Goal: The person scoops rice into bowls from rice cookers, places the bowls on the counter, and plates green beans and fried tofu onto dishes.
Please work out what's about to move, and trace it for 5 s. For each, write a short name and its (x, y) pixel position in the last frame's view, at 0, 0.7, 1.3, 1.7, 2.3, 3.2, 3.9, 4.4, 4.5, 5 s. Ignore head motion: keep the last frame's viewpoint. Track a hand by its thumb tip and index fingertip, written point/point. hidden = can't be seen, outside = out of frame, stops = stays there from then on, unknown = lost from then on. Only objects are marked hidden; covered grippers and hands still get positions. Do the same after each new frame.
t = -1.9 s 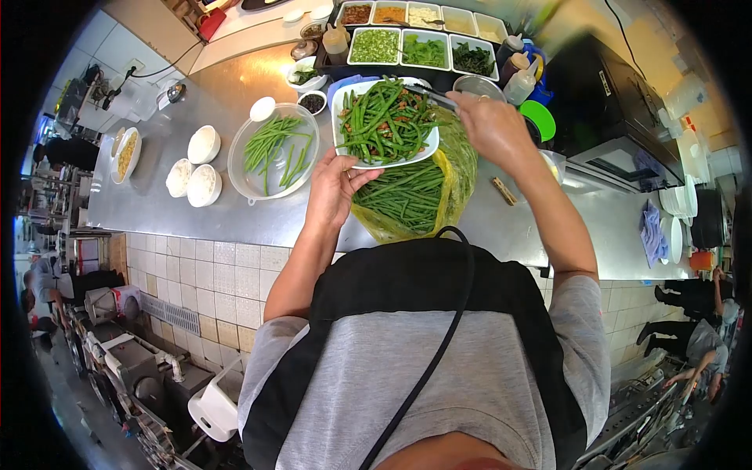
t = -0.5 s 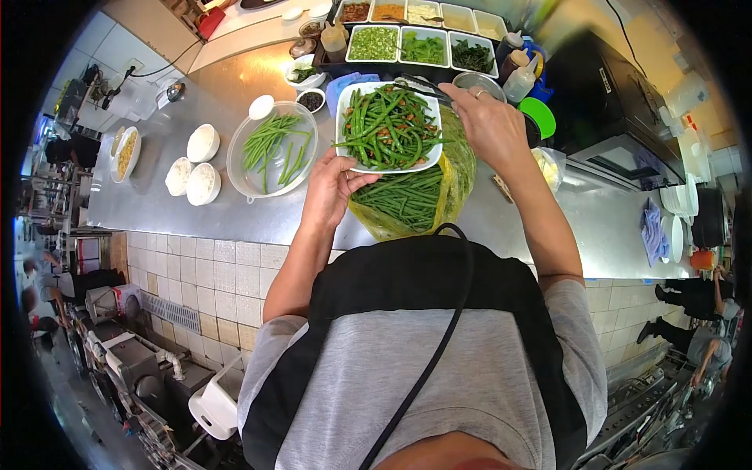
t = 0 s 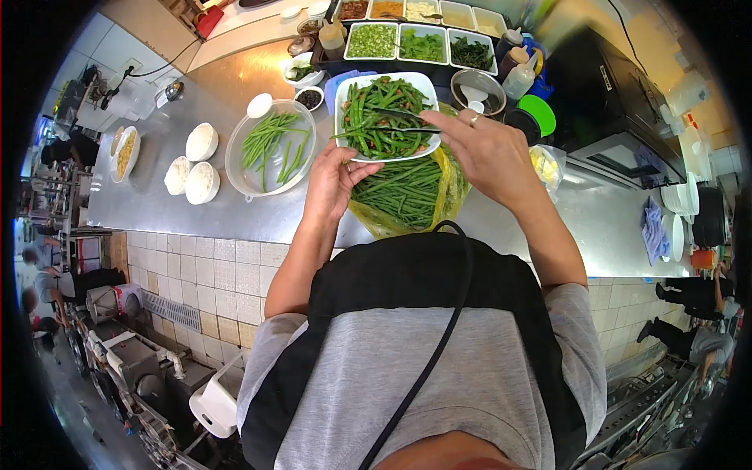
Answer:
square white dish of cooked green beans: (387, 116) (381, 123) (401, 129) (401, 130) (302, 154) (306, 120) (301, 106) (304, 108) (303, 108) (292, 105)
metal tongs: (409, 121) (473, 113) (388, 137) (427, 100) (463, 84) stops
blue cloth: (337, 85) (337, 85) (337, 85) (337, 85) (337, 85) (295, 70) (300, 66) (293, 64) (295, 65) (301, 73)
left hand: (351, 150)/(358, 138) (342, 156)/(351, 143) (365, 159)/(375, 146) (361, 163)/(369, 143) (275, 201)/(279, 180) (278, 156)/(285, 140) (289, 144)/(291, 130) (288, 147)/(289, 131) (289, 147)/(291, 132) (289, 141)/(284, 128)
right hand: (455, 136)/(432, 117) (520, 120)/(502, 106) (434, 135)/(412, 124) (467, 107)/(453, 93) (460, 63)/(464, 60) (318, 73)/(315, 72) (334, 77)/(339, 70) (323, 72)/(325, 61) (327, 74)/(330, 63) (333, 84)/(338, 82)

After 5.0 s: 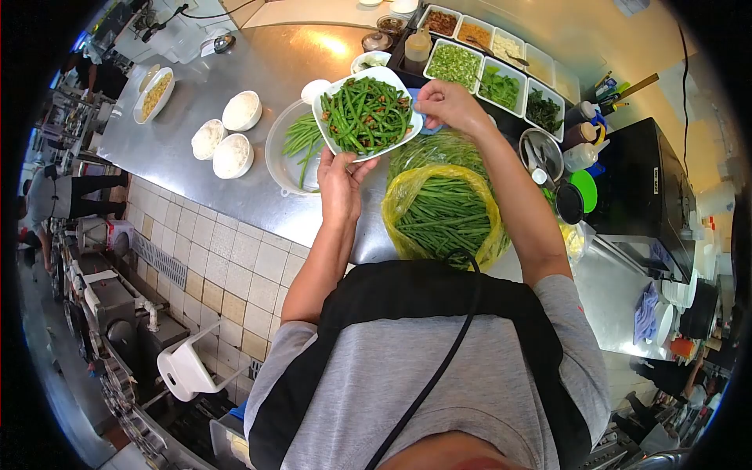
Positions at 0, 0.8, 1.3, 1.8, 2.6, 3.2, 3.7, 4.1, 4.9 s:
square white dish of cooked green beans: (365, 114) (390, 136) (396, 142) (394, 142) (487, 106) (395, 100) (357, 132) (380, 121) (400, 127)
blue cloth: (423, 113) (420, 93) (420, 98) (426, 98) (427, 108) (422, 108) (418, 109) (435, 101) (415, 82)
left hand: (352, 154)/(349, 136) (341, 153)/(356, 139) (347, 150)/(360, 137) (345, 141)/(359, 137) (424, 112)/(423, 102) (370, 126)/(371, 114) (321, 161)/(327, 150) (350, 147)/(355, 133) (360, 145)/(370, 135)
right hand: (414, 106)/(419, 105) (412, 87)/(415, 87) (404, 94)/(407, 88) (424, 81)/(422, 76) (538, 110)/(520, 107) (441, 103)/(428, 93) (425, 107)/(427, 102) (427, 87)/(428, 83) (411, 84)/(410, 77)

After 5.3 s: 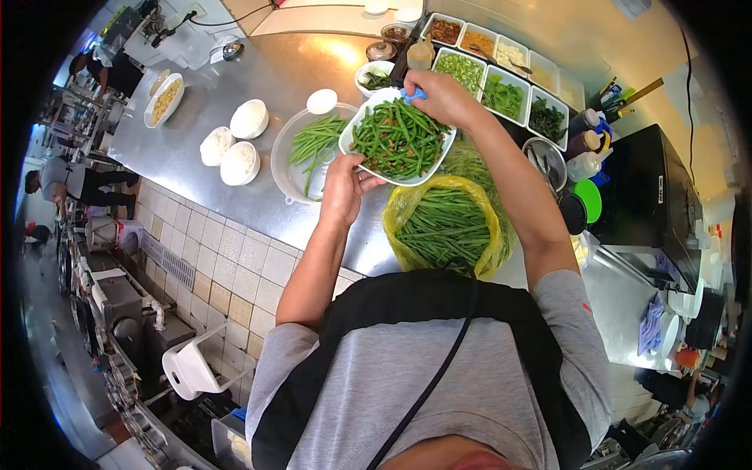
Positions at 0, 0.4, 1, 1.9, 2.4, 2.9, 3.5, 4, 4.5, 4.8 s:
square white dish of cooked green beans: (397, 137) (389, 131) (371, 125) (410, 76) (371, 135) (224, 88) (222, 101) (227, 91) stops
blue cloth: (415, 95) (423, 97) (433, 119) (422, 134) (429, 150) (422, 115) stops
left hand: (359, 154)/(371, 145) (354, 153)/(362, 142) (337, 150)/(346, 139) (374, 99)/(379, 87) (335, 157)/(343, 142) (209, 111)/(218, 105) (208, 110)/(213, 109) (199, 140)/(205, 144) (202, 149)/(211, 150) (206, 150)/(213, 148)
right hand: (412, 100)/(410, 90) (424, 100)/(423, 93) (440, 110)/(430, 101) (444, 121)/(427, 110) (421, 128)/(403, 121) (431, 116)/(435, 103) (432, 232)/(434, 223) (377, 202)/(378, 192) (386, 207)/(387, 198) (402, 218)/(403, 208)

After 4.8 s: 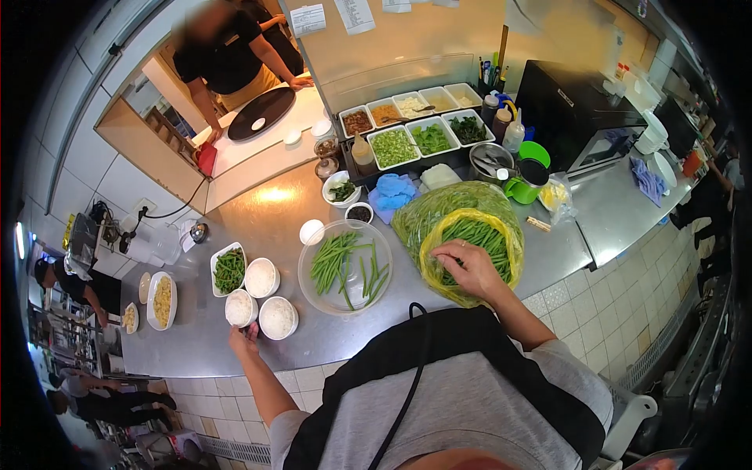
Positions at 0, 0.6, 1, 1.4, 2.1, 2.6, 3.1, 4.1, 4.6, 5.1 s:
square white dish of cooked green beans: (228, 270) (228, 270) (228, 270) (228, 270) (228, 270) (228, 270) (211, 254) (216, 183) (216, 183) hidden
white bowl of rice: (262, 277) (262, 277) (262, 277) (259, 239) (264, 185) (265, 181) stops
white bowl of rice: (241, 308) (229, 298) (229, 298) (229, 298) (229, 298) (229, 298) (229, 298) (234, 271) (238, 219) (237, 218)
left hand: (234, 325)/(239, 321) (239, 326)/(240, 321) (247, 288)/(260, 290) (245, 253)/(257, 253) (252, 203)/(259, 200) (201, 293)/(199, 292) (214, 266)/(218, 261) (225, 286)/(224, 280) (227, 240)/(227, 235) (177, 350)/(177, 348)
right hand: (444, 259)/(438, 254) (428, 263)/(421, 258) (423, 263)/(413, 257) (423, 260)/(415, 250) (441, 257)/(438, 246) (406, 248)/(401, 239) (373, 245)/(369, 236) (395, 248)/(391, 236) (419, 258)/(413, 245) (318, 285)/(313, 275)

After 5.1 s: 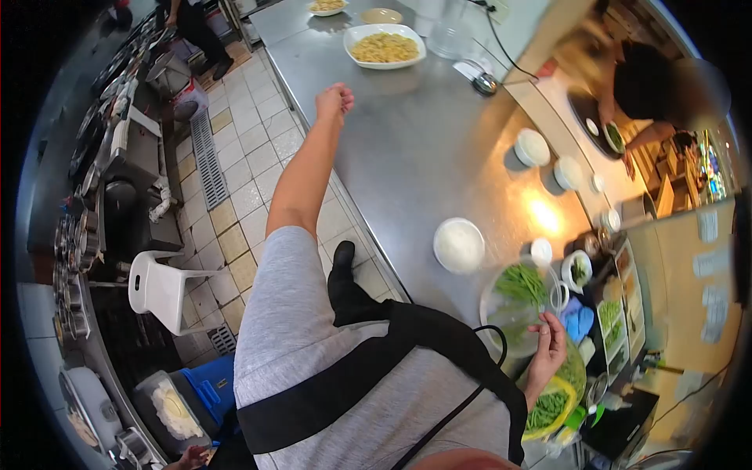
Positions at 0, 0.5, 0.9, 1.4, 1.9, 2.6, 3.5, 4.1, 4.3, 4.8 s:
white dish of fried strips: (328, 6) (328, 6) (328, 6) (330, 7) (310, 31) (301, 36) (305, 61) (493, 246) (539, 325) (576, 381)
left hand: (343, 87)/(344, 86) (309, 35)/(310, 37) (319, 13)/(317, 17) (318, 15)/(320, 16) (289, 39)/(294, 38) (281, 47)/(287, 46) (288, 79)/(289, 75) (451, 251)/(460, 237) (503, 326)/(511, 313) (546, 373)/(554, 358)
right hand: (545, 326)/(547, 314) (375, 135)/(384, 118) (344, 133)/(353, 110) (344, 137)/(354, 112) (344, 133)/(353, 111) (343, 134)/(353, 113) (348, 120)/(367, 98) (462, 315)/(507, 304) (495, 377)/(534, 381) (543, 406)/(557, 418)

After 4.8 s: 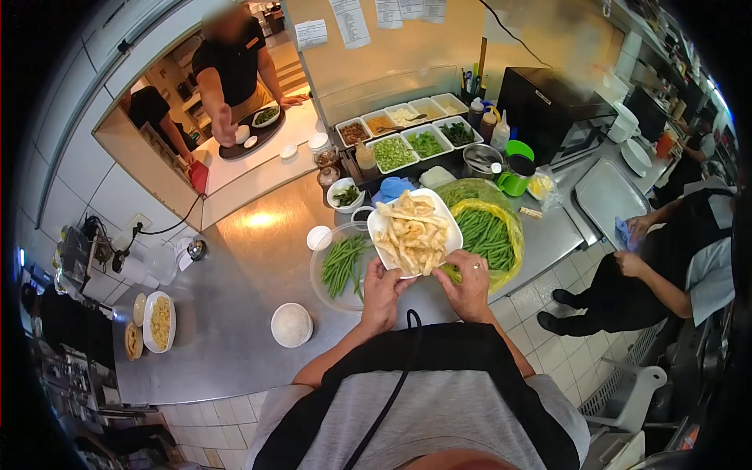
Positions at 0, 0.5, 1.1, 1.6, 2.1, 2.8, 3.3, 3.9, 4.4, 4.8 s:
white dish of fried strips: (414, 233) (426, 214) (430, 214) (436, 218) (438, 214) (415, 225) (264, 343) (241, 346) (240, 332) (240, 332)
left hand: (399, 269)/(391, 255) (422, 250)/(412, 240) (433, 251)/(420, 241) (440, 254)/(427, 246) (443, 249)/(429, 241) (421, 260)/(411, 252) (289, 366)/(279, 364) (255, 361)/(255, 358) (254, 354)/(244, 367) (252, 354)/(244, 368)
right hand: (437, 273)/(451, 258) (459, 242)/(463, 231) (471, 232)/(473, 223) (470, 243)/(477, 232) (474, 241)/(479, 233) (469, 254)/(464, 246) (505, 202)/(515, 208) (525, 198)/(519, 195) (518, 204)/(517, 208) (531, 206)/(527, 213)

